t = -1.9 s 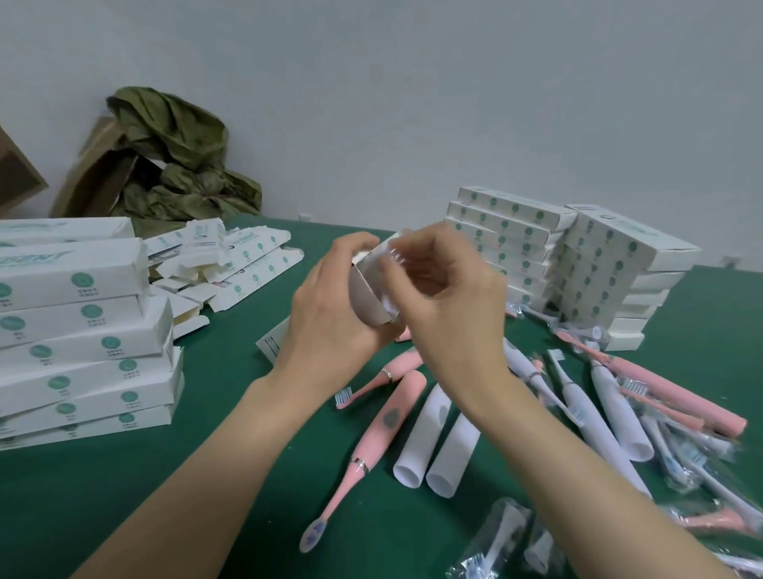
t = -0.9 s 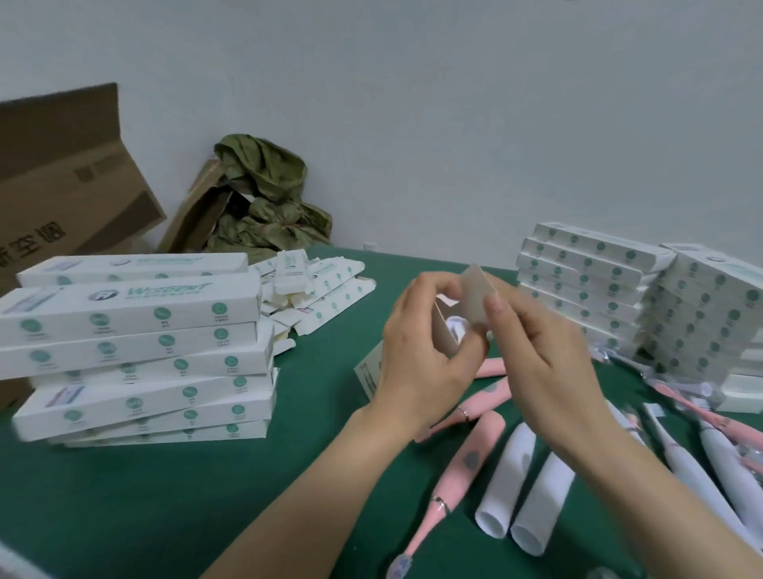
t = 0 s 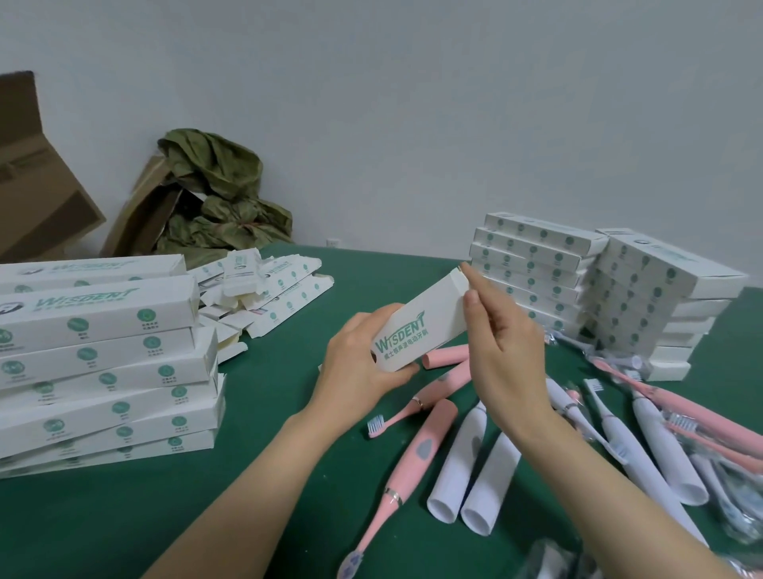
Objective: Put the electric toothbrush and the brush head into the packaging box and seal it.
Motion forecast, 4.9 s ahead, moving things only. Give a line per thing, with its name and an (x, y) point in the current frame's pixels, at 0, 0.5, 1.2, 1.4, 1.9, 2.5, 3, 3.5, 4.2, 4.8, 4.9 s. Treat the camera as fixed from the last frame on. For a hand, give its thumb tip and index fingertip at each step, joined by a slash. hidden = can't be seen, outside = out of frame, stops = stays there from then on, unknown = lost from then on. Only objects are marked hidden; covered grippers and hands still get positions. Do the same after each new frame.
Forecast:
white Wisdent toothbrush box: (408, 331) (376, 268) (395, 275) (399, 281) (389, 282) stops
white Wisdent toothbrush box: hidden hidden hidden hidden hidden hidden (332, 294) (365, 280) (426, 308) (389, 255) (413, 269)
left hand: (417, 364)/(413, 303) (380, 303)/(358, 261) (399, 295)/(384, 277) (393, 295)/(378, 270) (295, 314)/(283, 295) (298, 296)/(270, 268) (308, 325)/(306, 302) (331, 308)/(329, 277) (374, 341)/(328, 251) (412, 272)/(401, 214) (422, 294)/(424, 239)
right hand: (470, 289)/(453, 259) (503, 303)/(489, 291) (478, 360)/(474, 367) (486, 370)/(480, 374) (478, 373)/(476, 375) (482, 394)/(477, 391) (481, 381)/(477, 380) (481, 376)/(477, 378) (502, 297)/(500, 294) (484, 246)/(465, 245) (480, 221)/(444, 216)

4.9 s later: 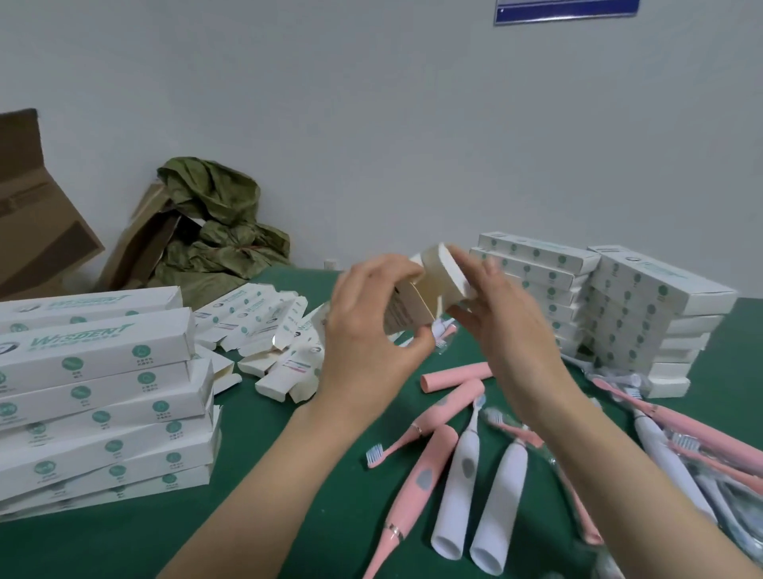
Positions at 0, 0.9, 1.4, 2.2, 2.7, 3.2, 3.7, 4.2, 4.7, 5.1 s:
white Wisdent toothbrush box: (408, 298) (389, 331) (419, 309) (397, 335) (386, 345) (377, 341) (366, 331) (359, 327) (370, 333) (376, 348)
pink electric toothbrush: (416, 491) (416, 491) (416, 491) (416, 491) (416, 491) (416, 491) (416, 491) (364, 457) (376, 431) (385, 421)
pink electric toothbrush: (435, 417) (435, 417) (435, 417) (435, 417) (435, 417) (435, 417) (435, 417) (441, 407) (440, 391) (440, 391)
white electric toothbrush: (459, 480) (459, 480) (459, 480) (459, 480) (459, 480) (459, 480) (459, 480) (429, 452) (456, 439) (456, 439)
white electric toothbrush: (503, 495) (503, 495) (503, 495) (503, 495) (503, 495) (503, 495) (503, 495) (445, 471) (476, 464) (476, 464)
wrapped white brush head: hidden outside outside outside outside outside outside (414, 505) (444, 511) (444, 511)
left hand: (418, 322)/(419, 269) (417, 348)/(403, 287) (376, 331)/(342, 286) (390, 360)/(376, 299) (386, 319)/(396, 329) (404, 362)/(395, 309) (392, 339)/(378, 296) (384, 337)/(371, 293) (394, 344)/(383, 300) (399, 356)/(391, 309)
right hand: (472, 251)/(437, 246) (405, 330)/(410, 269) (493, 288)/(462, 310) (454, 294)/(442, 330) (424, 328)/(407, 342) (428, 318)/(404, 329) outside/(430, 525) (413, 517)/(393, 425) (490, 421)/(483, 402) (436, 387)/(431, 391)

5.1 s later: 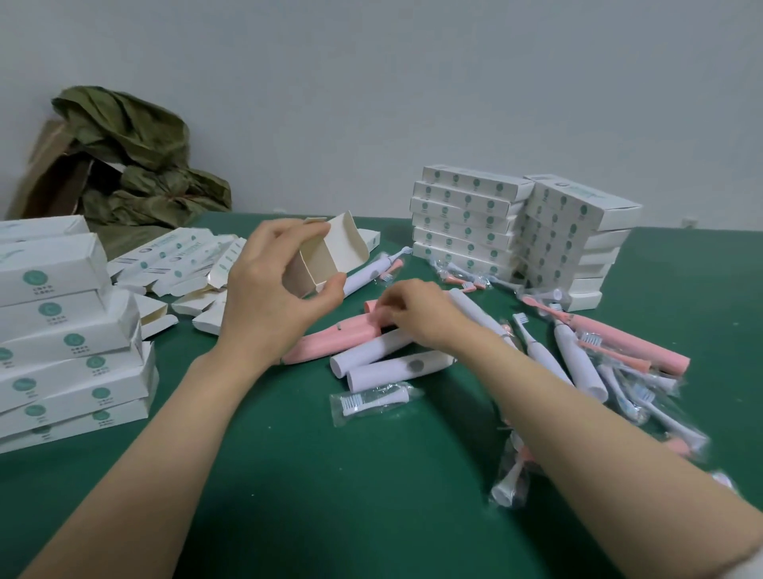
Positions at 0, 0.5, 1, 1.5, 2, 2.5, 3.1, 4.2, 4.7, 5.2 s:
white Wisdent toothbrush box: (310, 265) (302, 272) (253, 309) (283, 292) (295, 273) (291, 283) (284, 288) (280, 267) (274, 255) (271, 274)
pink electric toothbrush: (328, 341) (381, 304) (450, 192) (351, 253) (343, 262) (345, 269) hidden (315, 258) (306, 249) (318, 255)
wrapped pink brush head: (459, 281) (459, 281) (459, 281) (458, 276) (458, 273) (457, 230) (358, 252) hidden hidden hidden
wrapped pink brush head: (391, 270) (391, 270) (391, 270) (391, 270) (391, 270) (391, 270) (391, 270) (391, 270) (396, 274) (370, 162)
left hand: (334, 272)/(324, 225) (347, 274)/(328, 229) (353, 287)/(339, 238) (369, 289)/(347, 222) (360, 277)/(337, 212) (363, 288)/(343, 226) (375, 292)/(346, 228) (342, 267)/(298, 201) (341, 264)/(297, 191) (349, 268)/(309, 203)
right hand: (378, 309)/(374, 314) (426, 265)/(417, 261) (535, 150)/(536, 149) (358, 255)/(353, 251) (480, 272)/(462, 259) (445, 226)/(446, 233) (353, 250)/(351, 257) (430, 246)/(404, 242) (404, 266)/(390, 269) (356, 162)/(354, 171)

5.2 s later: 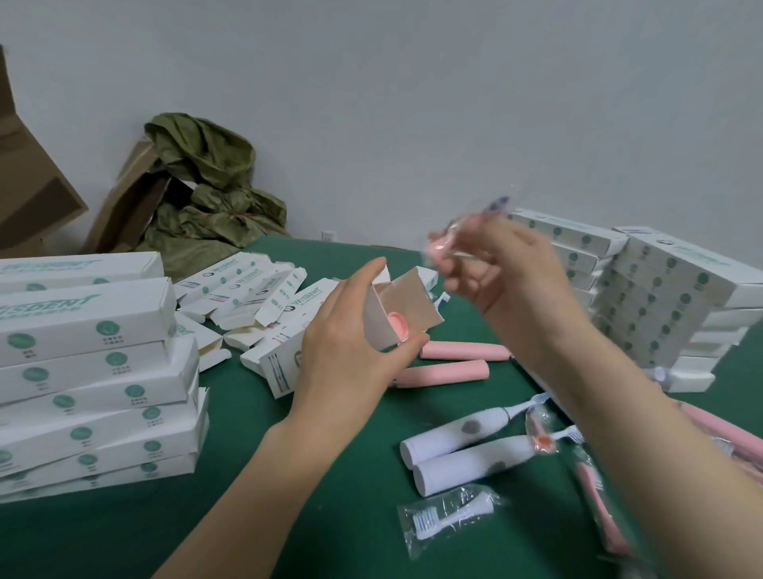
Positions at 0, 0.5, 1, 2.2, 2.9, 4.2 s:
white Wisdent toothbrush box: (340, 338) (324, 356) (322, 362) hidden (359, 342) (416, 228)
wrapped pink brush head: (467, 227) (415, 283) (401, 300) hidden hidden hidden
left hand: (425, 337)/(388, 262) (422, 346)/(388, 267) (419, 350)/(391, 271) (433, 329)/(390, 242) (404, 351)/(377, 312) (397, 263)/(373, 241)
right hand: (450, 226)/(448, 236) (408, 290)/(399, 300) (401, 302)/(402, 293) (431, 273)/(404, 295) (400, 303)/(394, 261) (474, 346)/(470, 360)

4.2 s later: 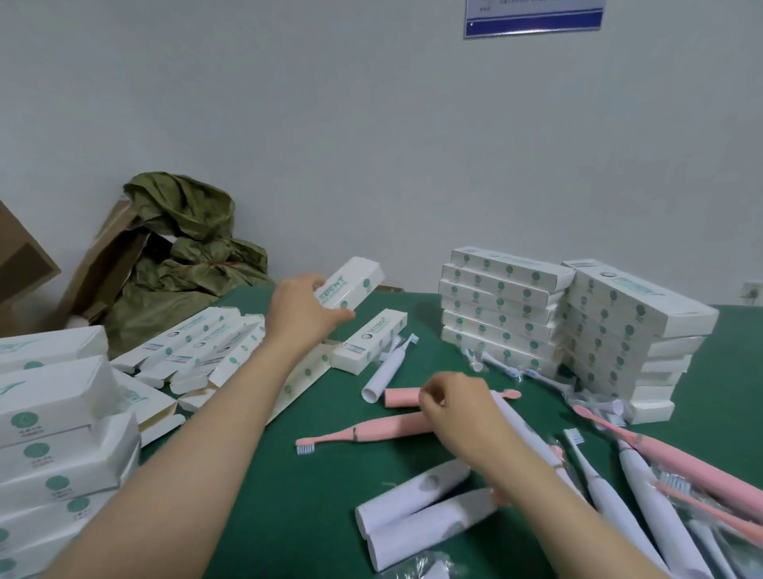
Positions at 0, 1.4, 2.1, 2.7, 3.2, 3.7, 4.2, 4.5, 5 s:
white Wisdent toothbrush box: (334, 294) (367, 330) stops
white Wisdent toothbrush box: (298, 376) (276, 373) (266, 372) (373, 357) (330, 306) (349, 365) (336, 375) (315, 372) (335, 340)
left hand: (352, 312)/(329, 291) (322, 321)/(316, 318) (259, 410)/(243, 376) (340, 396)/(300, 322) (375, 314)/(356, 279) (378, 387)/(352, 328) (371, 399)/(344, 345) (340, 393)/(321, 337) (276, 327)/(255, 306)
right hand: (429, 390)/(428, 405) (418, 402)/(405, 398) (415, 406)/(407, 412) (428, 338)/(415, 357) (408, 303)/(375, 317) (377, 322)/(351, 302) (365, 355)/(362, 302) (311, 386)/(323, 306) (415, 340)/(406, 346)

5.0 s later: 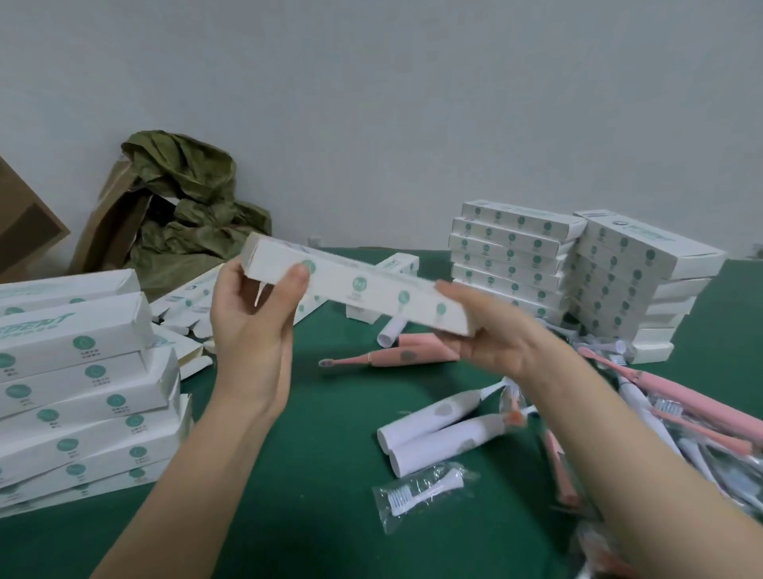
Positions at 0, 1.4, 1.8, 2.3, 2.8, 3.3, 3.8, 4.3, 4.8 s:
white Wisdent toothbrush box: (358, 285) (375, 328) (333, 299) (274, 323) (294, 350) (348, 355) (329, 373) (324, 373) (323, 372)
pink electric toothbrush: (399, 356) (399, 356) (399, 356) (399, 353) (499, 238) (411, 323) (397, 343) (394, 333) (404, 347)
wrapped pink brush head: (513, 406) (513, 406) (513, 406) (513, 406) (513, 406) (513, 406) (506, 402) (408, 330) (413, 322)
left hand: (305, 267)/(283, 249) (405, 349)/(391, 315) (369, 315)/(340, 257) (317, 287)/(278, 245) (373, 330)/(365, 290) (415, 333)/(404, 285) (405, 355)/(393, 306) (408, 357)/(387, 307) (414, 364)/(386, 305)
right hand: (432, 288)/(424, 294) (413, 290)/(388, 293) (440, 248)/(421, 259) (434, 364)/(436, 351) (576, 205)/(611, 188) (455, 295)/(452, 300) (503, 402)/(494, 402) (393, 328)/(414, 335) (427, 308)/(434, 287)

